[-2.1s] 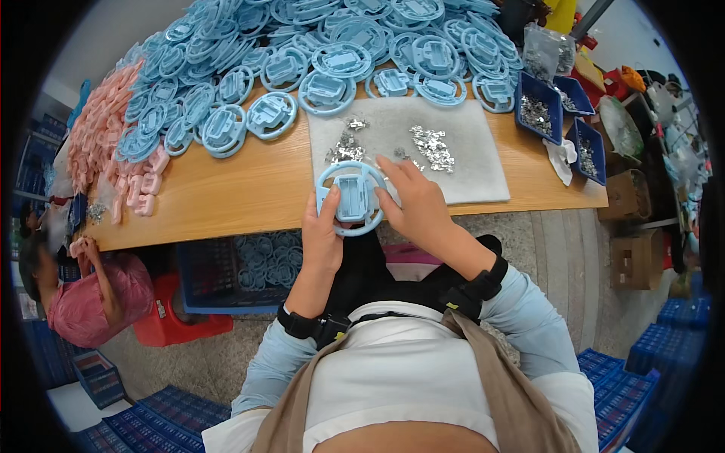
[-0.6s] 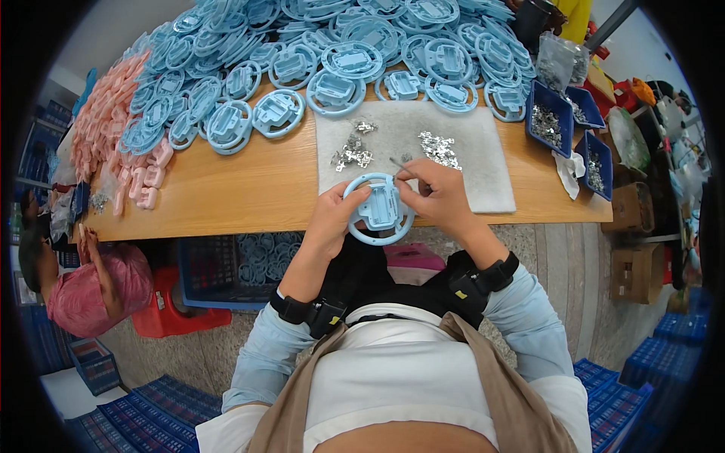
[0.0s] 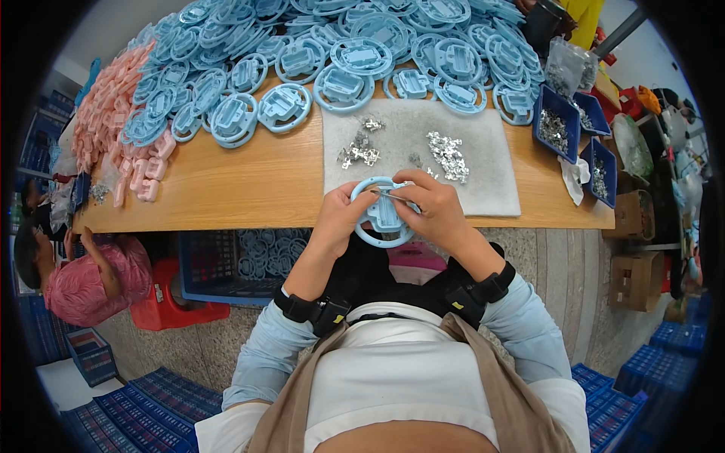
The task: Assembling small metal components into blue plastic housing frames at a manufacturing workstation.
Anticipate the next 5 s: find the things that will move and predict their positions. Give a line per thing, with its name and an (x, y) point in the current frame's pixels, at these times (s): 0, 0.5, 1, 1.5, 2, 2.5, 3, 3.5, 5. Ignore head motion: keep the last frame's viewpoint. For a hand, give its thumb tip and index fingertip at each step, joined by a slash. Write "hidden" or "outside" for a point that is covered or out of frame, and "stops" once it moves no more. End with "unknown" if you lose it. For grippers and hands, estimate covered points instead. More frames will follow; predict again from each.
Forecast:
light blue round plastic housing frame: (384, 212) (383, 210) (382, 208) (347, 210) (236, 266) hidden hidden hidden hidden
thin screwdriver with dark handle: (399, 199) (391, 201) (404, 171) (380, 188) (398, 159) (414, 162) (353, 156) (381, 148) (387, 182)
light blue round plastic housing frame: (232, 116) (232, 116) (232, 116) (232, 116) (232, 116) (237, 114) (223, 118) (326, 201) (364, 212)
left hand: (376, 191)/(380, 186) (378, 190)/(380, 185) (376, 190)/(377, 183) (338, 194)/(349, 193) (203, 221)/(199, 216) (239, 107)/(212, 95) (228, 118)/(218, 116) (310, 182)/(315, 178) (361, 187)/(363, 188)
right hand: (399, 203)/(397, 193) (394, 204)/(390, 190) (391, 196)/(391, 182) (357, 204)/(358, 190) (385, 181)/(380, 170) (416, 175)/(414, 169) (361, 168)/(357, 162) (368, 171)/(369, 166) (377, 197)/(373, 188)

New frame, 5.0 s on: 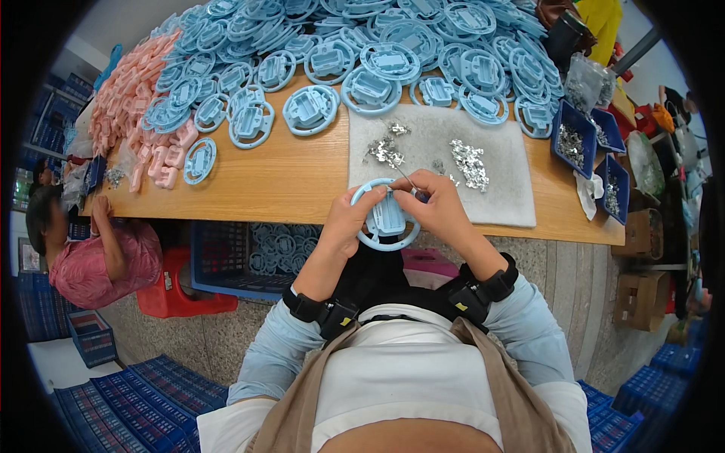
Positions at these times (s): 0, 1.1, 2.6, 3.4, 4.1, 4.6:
thin screwdriver with dark handle: (411, 186) hidden (422, 170) (410, 186) (380, 189) hidden
left hand: (385, 189)/(386, 190) (381, 197)/(381, 191) (375, 194)/(377, 189) (388, 204)/(377, 192) (386, 201)/(381, 187) (379, 188)/(383, 181)
right hand: (400, 200)/(397, 191) (411, 229)/(394, 196) (421, 188)/(423, 183) (405, 188)/(405, 181) (399, 198)/(395, 183) (415, 216)/(398, 190)

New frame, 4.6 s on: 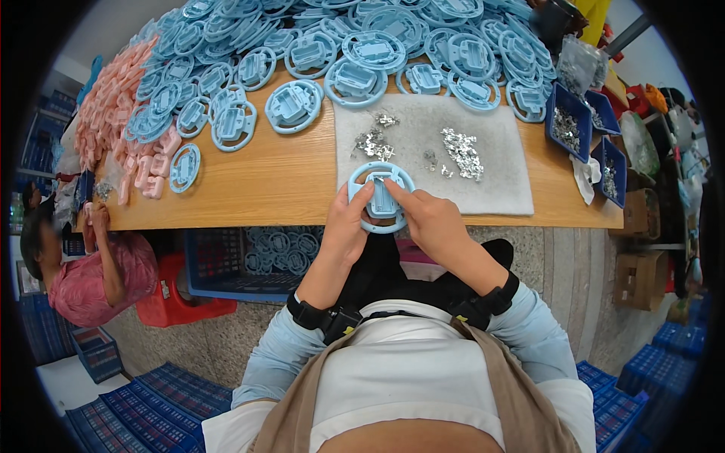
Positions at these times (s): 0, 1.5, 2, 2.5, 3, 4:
thin screwdriver with dark handle: hidden (425, 192) (441, 163) (441, 161) (430, 169) hidden
light blue round plastic housing frame: (381, 197) (392, 214) (382, 215) (383, 210) (404, 210) (396, 208)
small silver metal clip: (446, 171) (446, 171) (434, 172) (422, 173) (410, 174) (398, 185)
left hand: (369, 183)/(373, 175) (382, 195)/(389, 197) (375, 194)/(377, 191) (376, 189)/(380, 190) (409, 187)/(410, 179) (392, 179)/(386, 162)
right hand: (408, 210)/(389, 184) (422, 206)/(415, 184) (440, 175)/(436, 164) (443, 172)/(442, 164) (421, 181)/(421, 173) (408, 202)/(408, 188)

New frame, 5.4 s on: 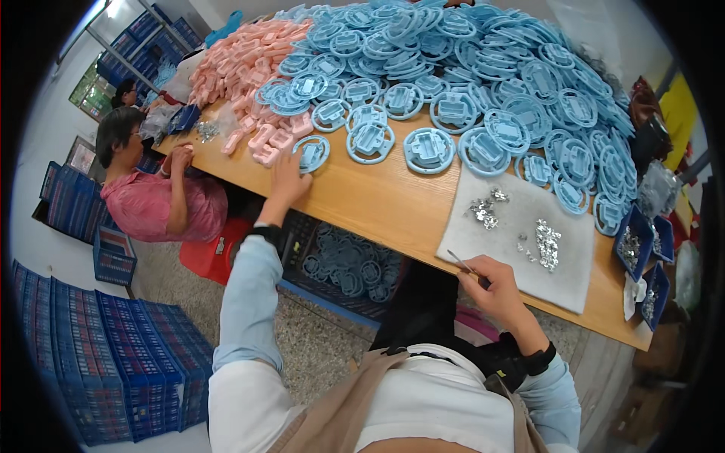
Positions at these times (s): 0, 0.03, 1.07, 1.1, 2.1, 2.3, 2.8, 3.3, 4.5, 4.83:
thin screwdriver with dark handle: (468, 268) (469, 271) (516, 272) (517, 271) (514, 273) (512, 278) (512, 283) (507, 282) (506, 274) (473, 268)
light blue round plastic housing frame: (310, 154) (307, 151) (426, 207) stops
light blue round plastic housing frame: (308, 86) (308, 86) (314, 86) (315, 85) (388, 163) stops
light blue round plastic housing frame: (283, 100) (283, 100) (283, 100) (283, 100) (283, 100) (268, 98) (308, 86) (332, 178) stops
left hand: (303, 173)/(298, 155) (300, 169)/(299, 152) (303, 115)/(312, 85) (304, 114)/(315, 86) (345, 125)/(340, 132) (269, 102)/(250, 98) (297, 100)/(293, 92) (355, 122)/(343, 88) (461, 156)/(497, 119) (352, 114)/(334, 88)
right hand: (463, 278)/(462, 266) (464, 279)/(463, 268) (512, 268)/(513, 256) (513, 269)/(514, 256) (512, 274)/(513, 260) (507, 279)/(508, 266) (507, 283)/(507, 270) (503, 282)/(503, 271) (505, 276)/(506, 265) (482, 267)/(473, 245)

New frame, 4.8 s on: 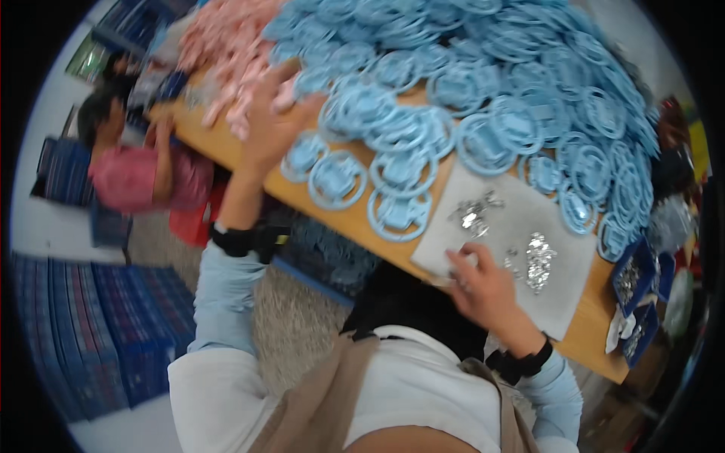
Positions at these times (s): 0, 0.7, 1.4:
thin screwdriver with dark handle: (449, 281) (276, 158) hidden
left hand: (319, 95)/(299, 64) (352, 254)/(350, 252) (376, 257)/(376, 259)
right hand: (460, 279)/(452, 256) (287, 164)/(264, 155) (300, 155)/(283, 127)

